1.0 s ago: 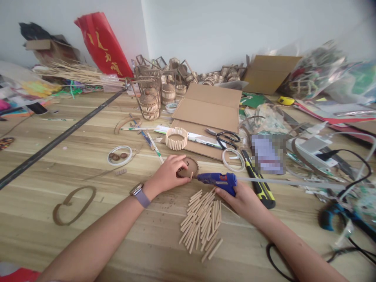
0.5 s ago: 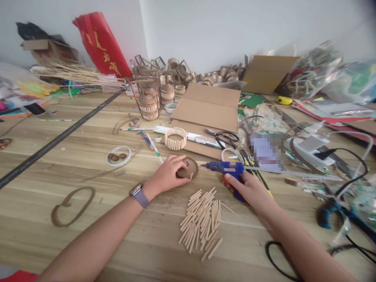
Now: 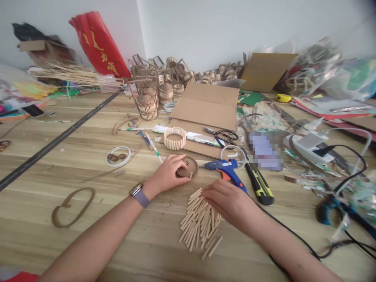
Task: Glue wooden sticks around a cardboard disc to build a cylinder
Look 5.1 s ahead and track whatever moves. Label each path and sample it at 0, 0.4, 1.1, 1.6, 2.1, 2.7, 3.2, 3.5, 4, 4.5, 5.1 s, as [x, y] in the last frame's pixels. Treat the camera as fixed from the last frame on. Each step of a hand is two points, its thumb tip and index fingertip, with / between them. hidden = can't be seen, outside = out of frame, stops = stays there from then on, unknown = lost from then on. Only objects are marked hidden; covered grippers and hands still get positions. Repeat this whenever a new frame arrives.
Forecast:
short wooden stick: hidden hidden [197, 174] [193, 175] [192, 175] stops
left hand: [188, 179]/[186, 171] [188, 179]/[186, 171] [187, 179]/[186, 171] [188, 179]/[186, 171] [188, 179]/[186, 172] [187, 179]/[187, 172] [186, 179]/[188, 165] [185, 179]/[189, 166] [191, 187]/[189, 166] [186, 179]/[190, 164] [186, 179]/[189, 161]
right hand: [208, 196]/[203, 200] [196, 205]/[197, 209] [200, 177]/[197, 178] [196, 175]/[194, 178] [196, 175]/[193, 179] [196, 174]/[192, 178] [196, 175]/[193, 177] [195, 175]/[192, 178] [195, 176]/[193, 178] [212, 169]/[210, 172] [228, 174]/[237, 179]

